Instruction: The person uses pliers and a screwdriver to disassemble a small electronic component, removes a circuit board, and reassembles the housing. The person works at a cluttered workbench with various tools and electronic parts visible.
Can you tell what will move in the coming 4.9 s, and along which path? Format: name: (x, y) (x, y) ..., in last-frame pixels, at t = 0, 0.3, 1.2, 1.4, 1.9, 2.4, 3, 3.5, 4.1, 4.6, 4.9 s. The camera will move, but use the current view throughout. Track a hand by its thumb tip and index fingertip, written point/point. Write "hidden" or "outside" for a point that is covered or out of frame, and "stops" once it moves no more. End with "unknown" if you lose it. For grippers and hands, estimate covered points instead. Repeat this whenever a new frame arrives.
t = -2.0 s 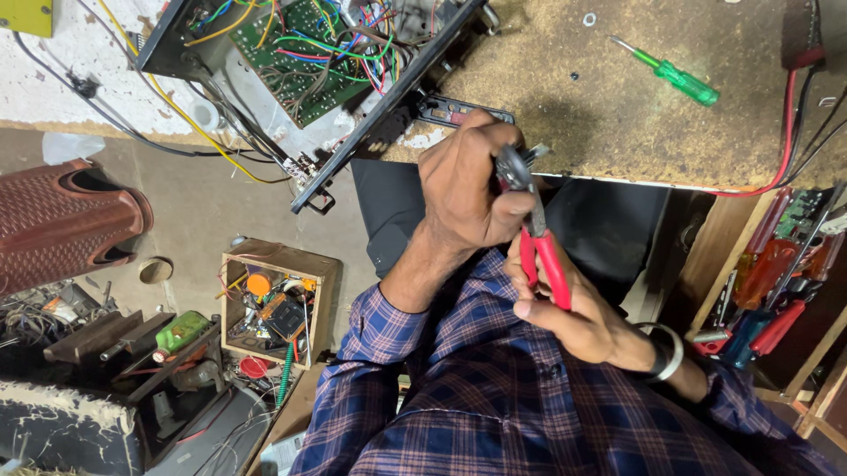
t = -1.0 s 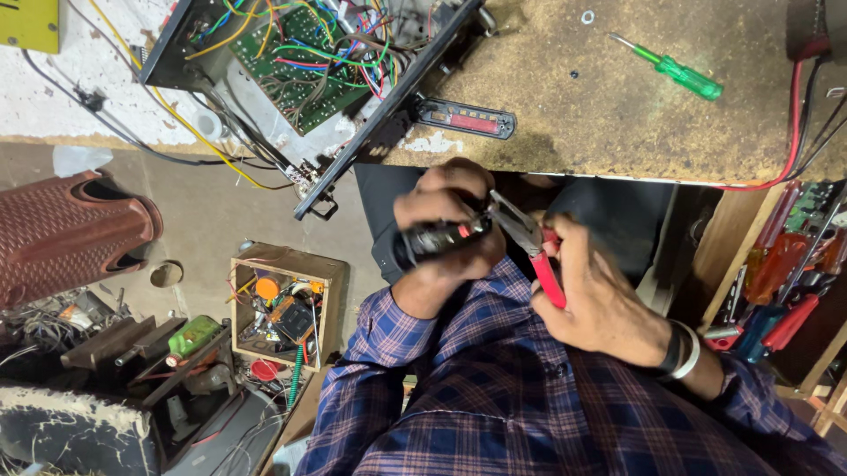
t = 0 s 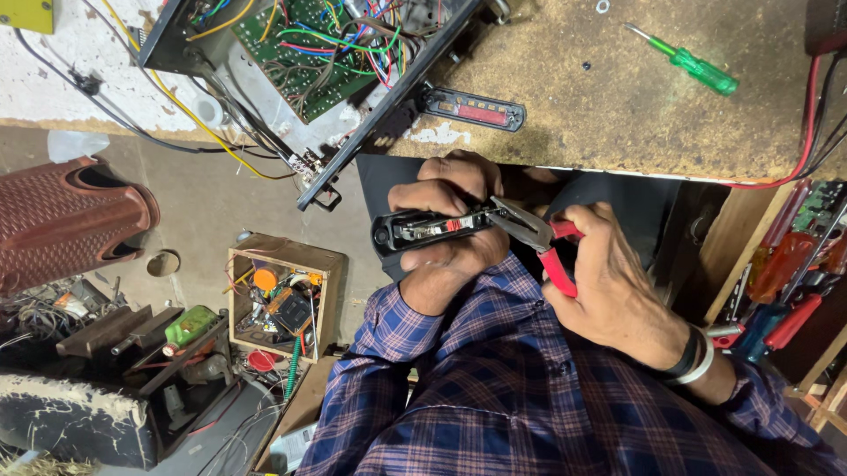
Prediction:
red-handled needle-nose pliers: (544, 242) (570, 221) (692, 122) stops
black oblong plastic housing with red window: (434, 230) (447, 168) (550, 162) (579, 166) (585, 162) (551, 121) (560, 121) (560, 140) (532, 209) (516, 199) (514, 201)
small green circuit board: (442, 226) (461, 160) (567, 155) (567, 149) (567, 134) (568, 116) (580, 110) (578, 141) (542, 200) (527, 190) (524, 192)
left hand: (416, 269)/(450, 197) (408, 187)/(481, 169) (555, 183)/(543, 182) (578, 197)/(560, 179) (576, 198)/(564, 180) (560, 144)/(543, 146) (572, 143)/(562, 138) (576, 145)/(569, 138) (553, 224)/(551, 201) (534, 216)/(529, 197) (529, 217)/(527, 194)
right hand: (551, 280)/(577, 214) (577, 244)/(607, 187) (581, 220)/(569, 215) (592, 225)/(575, 221) (587, 222)/(577, 237) (585, 180)/(580, 206) (587, 165)/(581, 180) (602, 174)/(591, 171) (578, 222)/(575, 214) (568, 216)/(567, 194) (566, 206)/(565, 189)

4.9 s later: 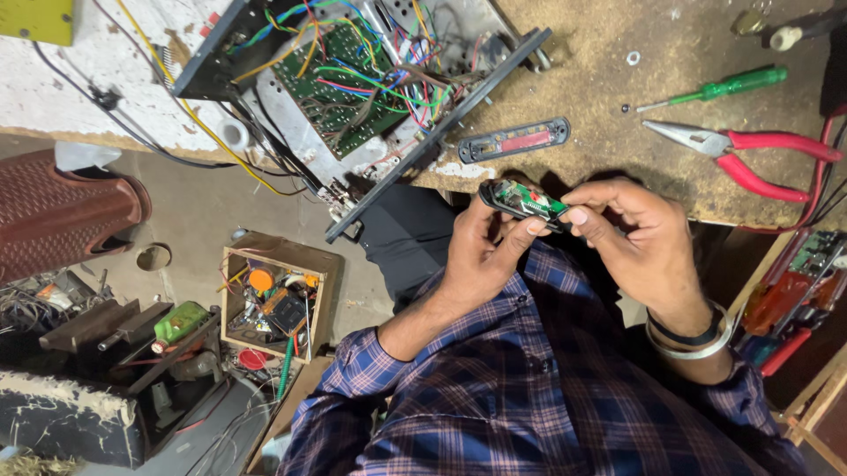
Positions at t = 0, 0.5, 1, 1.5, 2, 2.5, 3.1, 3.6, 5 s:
black oblong plastic housing with red window: (521, 209) (510, 202) (513, 197) (509, 204) (514, 202) (537, 171) (586, 46) (596, 51) (748, 55)
small green circuit board: (532, 200) (519, 194) (517, 189) (515, 196) (521, 198) (620, 144) (742, 108) (714, 75) (694, 61)
left hand: (537, 226)/(535, 203) (526, 214)/(526, 191) (529, 212)/(528, 190) (527, 218)/(526, 195) (531, 213)/(532, 171) (552, 185)/(553, 135) (585, 95)/(612, 47) (606, 89)/(622, 57) (663, 129)/(673, 93)
right hand: (573, 216)/(572, 198) (559, 210)/(562, 187) (555, 211)/(557, 189) (562, 209)/(560, 183) (566, 200)/(563, 180) (637, 160)/(636, 147) (730, 141)/(715, 146) (714, 97)/(720, 104) (688, 93)/(685, 75)

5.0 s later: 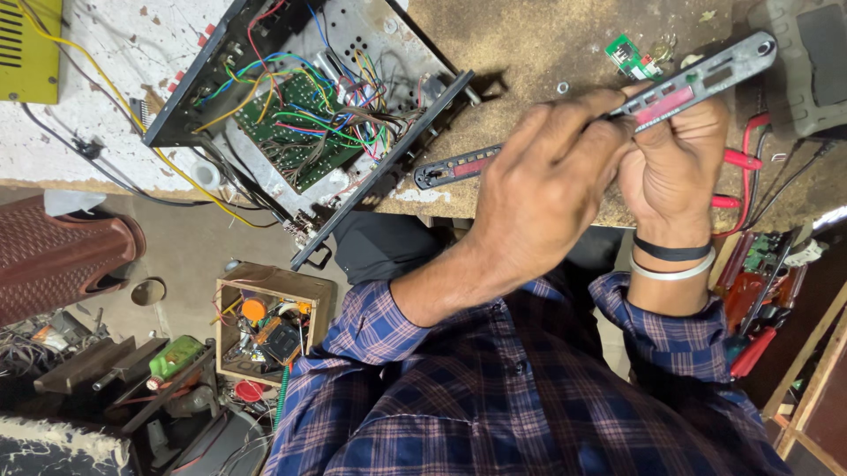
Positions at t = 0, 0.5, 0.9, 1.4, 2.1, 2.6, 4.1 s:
black oblong plastic housing with red window: (686, 87) (575, 45) (584, 93) stops
black oblong plastic housing with red window: (461, 167) (461, 167) (461, 167) (453, 191) (503, 189) (517, 196) (537, 193)
left hand: (619, 153)/(623, 120) (553, 115)/(562, 83) (469, 223)/(455, 192) (464, 211)/(456, 189) (490, 213)/(490, 198) stops
right hand: (643, 120)/(639, 105) (713, 98)/(715, 103) (578, 173)/(584, 162) (496, 186)/(507, 170) (537, 209)/(541, 186) (549, 213)/(548, 193) (588, 166)/(592, 149)

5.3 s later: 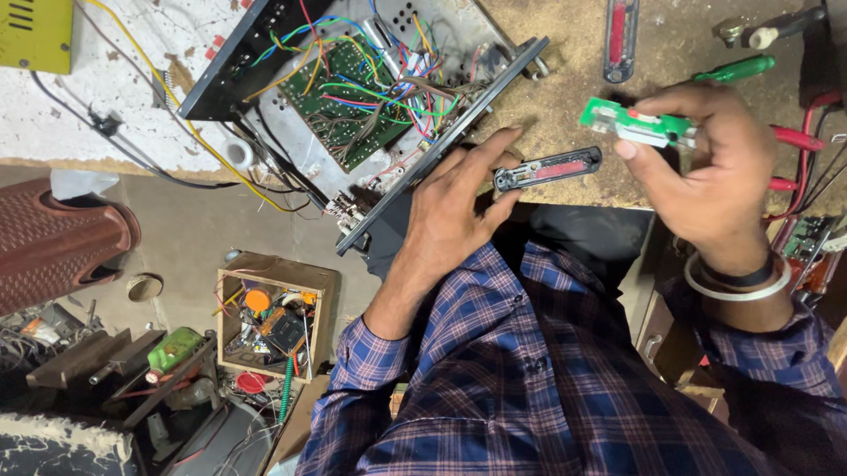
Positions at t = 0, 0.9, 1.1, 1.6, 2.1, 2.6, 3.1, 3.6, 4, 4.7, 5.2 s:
small green circuit board: (639, 124) (535, 177) (538, 178) (542, 183) (539, 181) (536, 181) (560, 173) (574, 170) (585, 186) (592, 170) (595, 167)
black oblong plastic housing with red window: (548, 168) (531, 180) (532, 180) (537, 178) (537, 182) (536, 181) (554, 179) (560, 177) (576, 187) (582, 173) (585, 171)
left hand: (518, 198)/(512, 127) (520, 201)/(522, 135) (519, 202)/(525, 140) (521, 199)/(528, 155) (524, 199)/(528, 156) (527, 201)/(527, 160) (523, 198)/(524, 168) (537, 203)/(535, 161) (566, 207)/(565, 178) (569, 190)/(575, 164) (567, 194)/(575, 168)
right hand: (617, 136)/(637, 103) (569, 183)/(560, 171) (571, 189)/(567, 178) (563, 191)/(561, 190) (562, 189)/(559, 183) (562, 189)/(555, 182) (575, 204)/(589, 163) (600, 182)/(606, 163) (600, 193)/(605, 171) (601, 171)/(608, 157) (605, 170)/(608, 160)

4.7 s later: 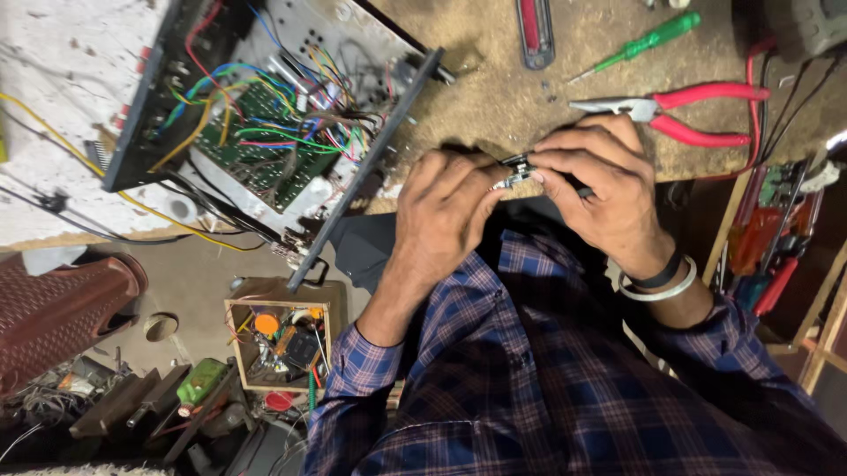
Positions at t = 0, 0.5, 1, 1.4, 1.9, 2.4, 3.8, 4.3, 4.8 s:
right hand: (537, 166)/(539, 152) (541, 165)/(539, 155) (568, 140)/(567, 127) (549, 102)/(559, 91) (544, 172)/(545, 154) (538, 175)/(541, 161) (540, 171)/(534, 145) (519, 187)/(536, 156) (521, 177)/(535, 156)

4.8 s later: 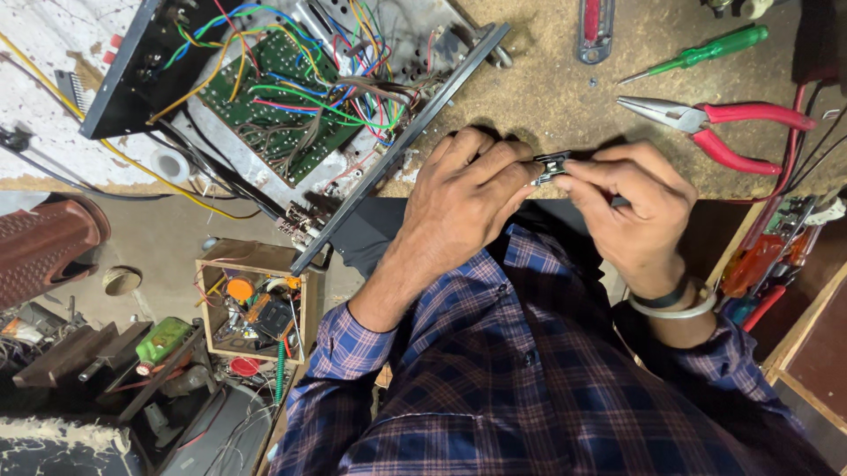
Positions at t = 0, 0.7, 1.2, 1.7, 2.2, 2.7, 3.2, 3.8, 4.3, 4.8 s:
red-handled needle-nose pliers: (705, 119) (705, 119) (705, 119) (705, 119) (705, 119) (724, 98) (620, 213) (577, 232) (580, 229) (593, 217)
small green circuit board: (551, 167) (554, 169) (551, 174) (555, 175) (555, 180) (570, 154) (542, 171) hidden hidden hidden
black oblong plastic housing with red window: (548, 168) (553, 169) (550, 174) (553, 175) (555, 180) (570, 154) (542, 171) (527, 185) (537, 176) (551, 162)
left hand: (534, 199)/(538, 166) (534, 201)/(538, 171) (538, 197)/(541, 169) (545, 190)/(543, 171) (555, 195)/(561, 156) (553, 182)/(567, 144) (533, 193)/(546, 159) (518, 206)/(538, 179) (527, 203)/(546, 170) (542, 187)/(555, 153)
right hand: (556, 179)/(576, 159) (557, 184)/(579, 163) (560, 176)/(575, 162) (578, 185)/(575, 168) (591, 182)/(582, 166) (713, 131)/(800, 70) (607, 242)/(588, 230) (603, 251)/(558, 278) (615, 254)/(575, 287) (624, 246)/(577, 270)

